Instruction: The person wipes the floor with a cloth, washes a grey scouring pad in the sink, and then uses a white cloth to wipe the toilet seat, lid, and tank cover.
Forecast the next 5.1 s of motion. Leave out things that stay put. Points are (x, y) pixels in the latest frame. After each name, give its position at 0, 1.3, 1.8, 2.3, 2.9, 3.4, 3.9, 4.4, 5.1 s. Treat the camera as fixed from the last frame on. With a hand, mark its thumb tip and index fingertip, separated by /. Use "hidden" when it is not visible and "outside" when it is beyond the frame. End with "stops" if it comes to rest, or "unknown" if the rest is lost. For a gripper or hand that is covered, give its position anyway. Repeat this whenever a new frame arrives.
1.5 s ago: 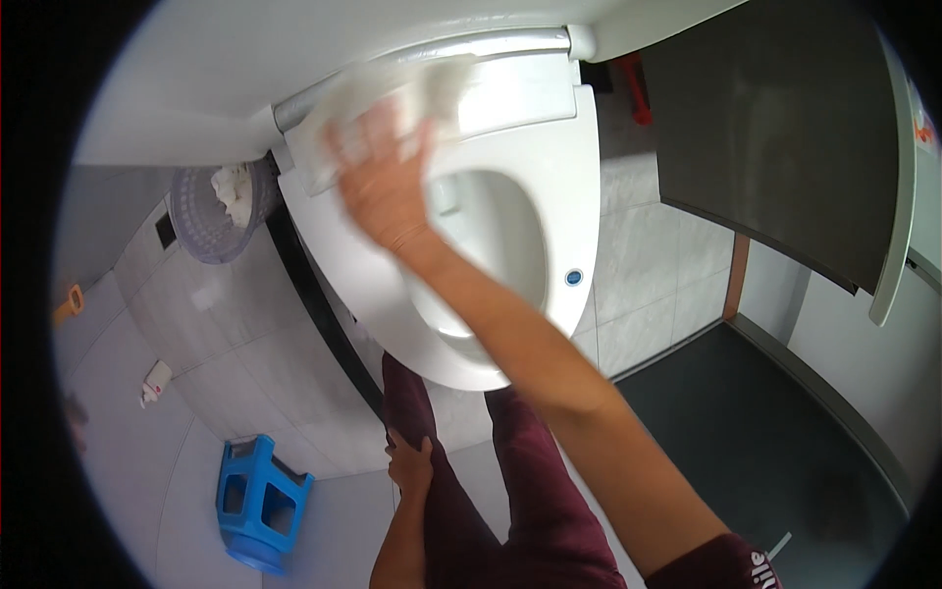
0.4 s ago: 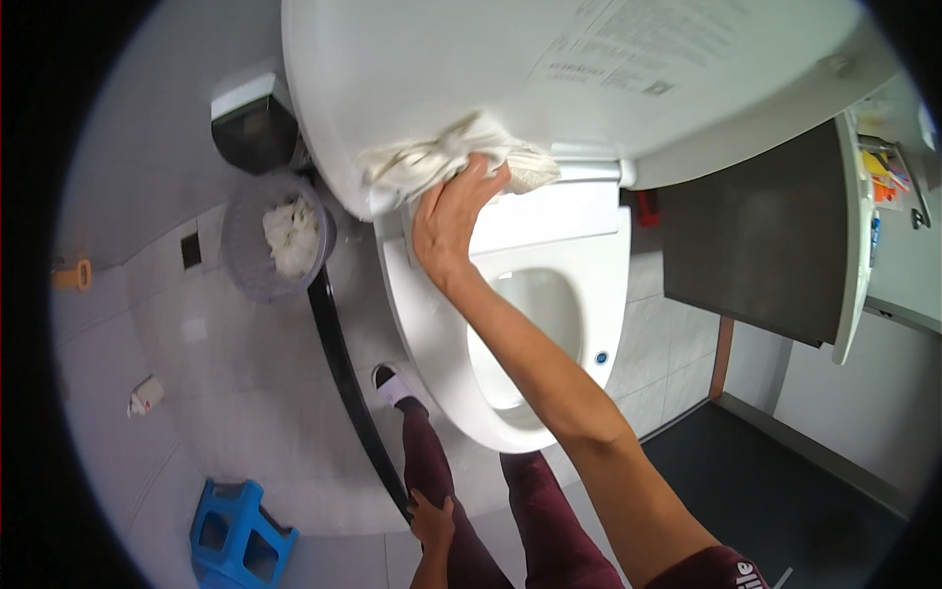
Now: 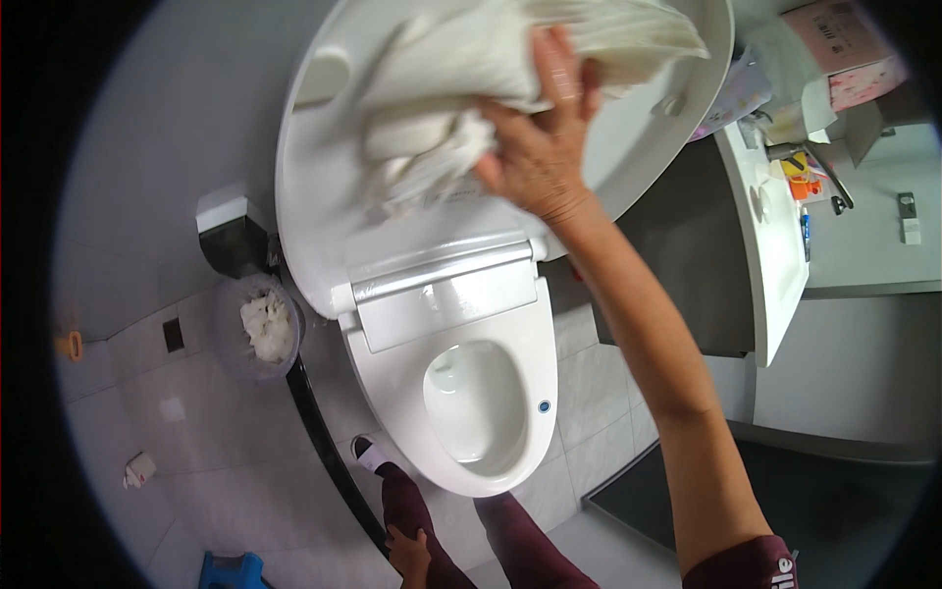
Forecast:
white textured cloth: (493, 81) (369, 357) (480, 479) (588, 364) (532, 396) (646, 429) (732, 422) (539, 454) (489, 343)
white toilet lid: (471, 140) (471, 140) (471, 140) (471, 140) (385, 154) (434, 350) (469, 392) (468, 387) (472, 396)
left hand: (423, 534)/(386, 529) (434, 544)/(399, 541) (418, 541)/(388, 541) (154, 69)/(185, 29) (237, 96)/(189, 58) (421, 508)/(360, 481) (452, 548)/(440, 534) (444, 530)/(431, 507) (444, 510)/(433, 496)
right hand: (469, 142)/(470, 111) (381, 407)/(365, 373) (504, 506)/(495, 502) (580, 399)/(573, 369) (546, 427)/(537, 400) (669, 435)/(649, 422) (759, 421)/(738, 410) (584, 455)/(596, 403) (493, 323)/(509, 274)

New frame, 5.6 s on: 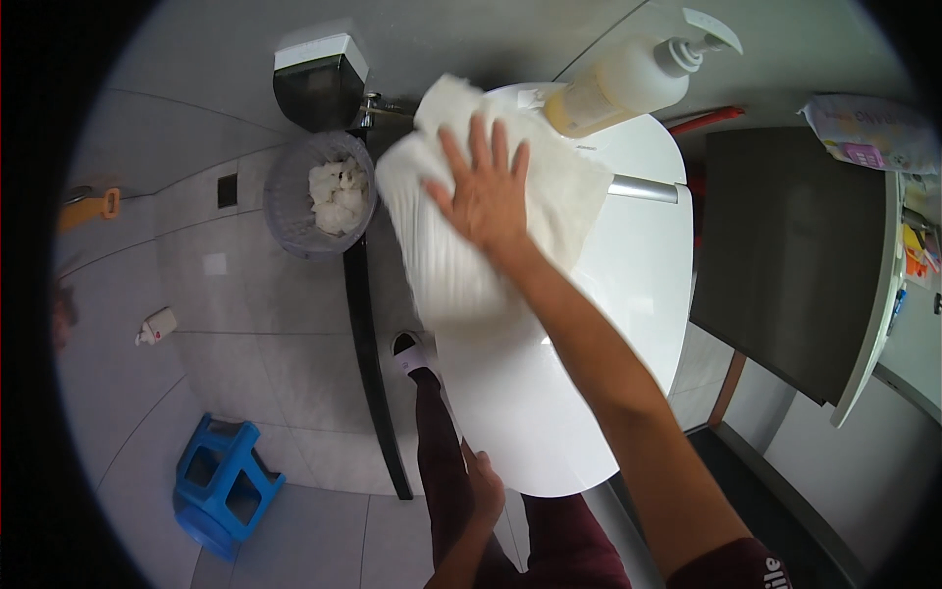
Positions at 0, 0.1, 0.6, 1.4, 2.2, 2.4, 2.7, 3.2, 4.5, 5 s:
white textured cloth: (486, 206) (480, 178) (501, 355) (545, 355) (601, 180) (620, 185) (635, 293) (637, 490) (874, 503) (889, 492)
white toilet lid: (552, 331) (551, 331) (538, 325) (512, 318) (519, 322) (521, 324) (521, 331) (589, 342) hidden hidden
left hand: (480, 453)/(471, 432) (481, 455)/(472, 434) (446, 445)/(465, 426) (445, 437)/(460, 417) unknown
right hand: (428, 190)/(445, 135) (439, 134)/(462, 93) (446, 378)/(440, 328) (495, 380)/(498, 331) (615, 113)/(625, 90) (652, 137)/(662, 131) (672, 266)/(674, 266) (667, 478)/(661, 479) (889, 497)/(907, 458) (871, 468)/(881, 406)

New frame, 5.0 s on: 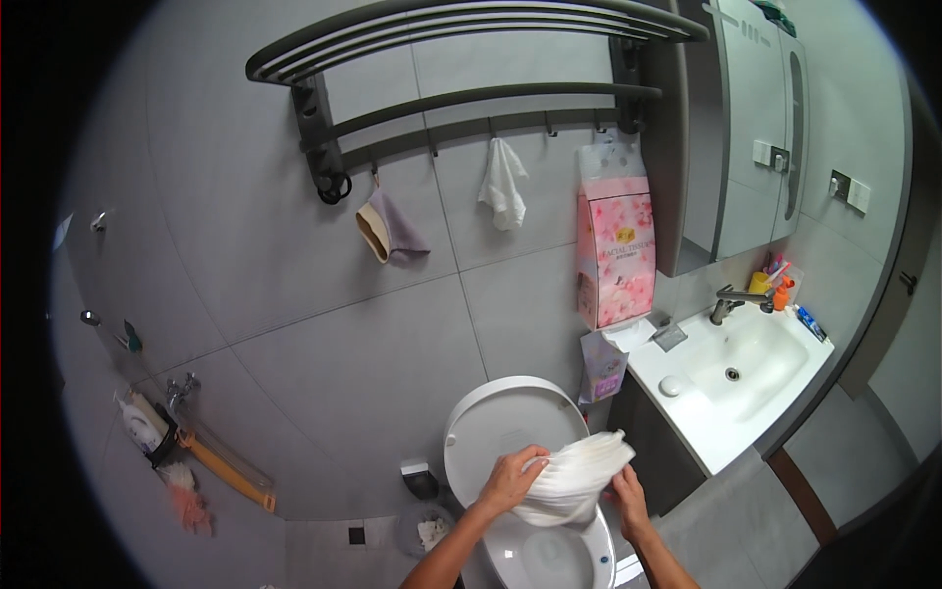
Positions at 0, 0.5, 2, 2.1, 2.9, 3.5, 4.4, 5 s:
white textured cloth: (574, 477) (522, 508) (536, 463) (545, 461) (551, 326) (436, 161) (362, 158) hidden
white paper tissue: (630, 334) (630, 334) (630, 334) (630, 334) hidden hidden (623, 338) (616, 421)
left hand: (546, 463)/(545, 456) (551, 468)/(553, 462) (518, 443)/(541, 423) (530, 450)/(552, 430) (458, 581)/(454, 571) (454, 582)/(455, 573) outside (504, 580)/(499, 569)
right hand: (614, 478)/(616, 461) (568, 518)/(563, 499) (532, 542)/(523, 524) (533, 533)/(526, 513) (521, 345)/(516, 313) (377, 102)/(398, 103) (631, 326)/(626, 339) (631, 435)/(634, 442)

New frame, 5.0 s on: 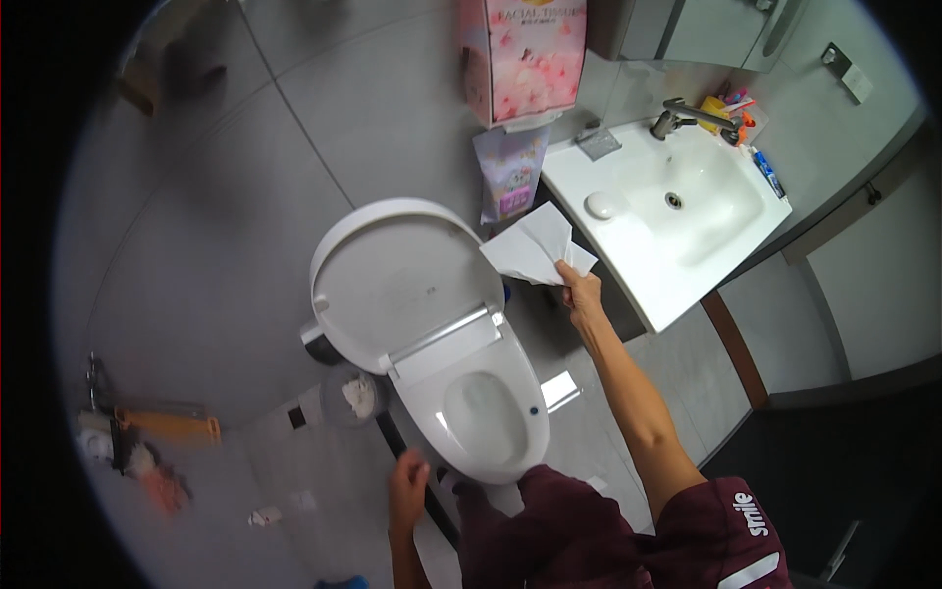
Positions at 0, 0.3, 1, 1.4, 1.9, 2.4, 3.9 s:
white paper tissue: (536, 247) (514, 381) (489, 459) (499, 472) (481, 297) (422, 337) (401, 385)
left hand: (427, 467)/(419, 451) (482, 431)/(452, 401) (490, 469)/(499, 454) (469, 503)/(476, 501) (487, 540)/(460, 544) (480, 537)/(453, 541) (482, 536)/(454, 539)
right hand: (556, 264)/(561, 274) (535, 388)/(537, 392) (504, 486)/(490, 447) (509, 465)/(503, 455) (476, 306)/(479, 295) (408, 349)/(420, 331) (413, 417)/(403, 393)

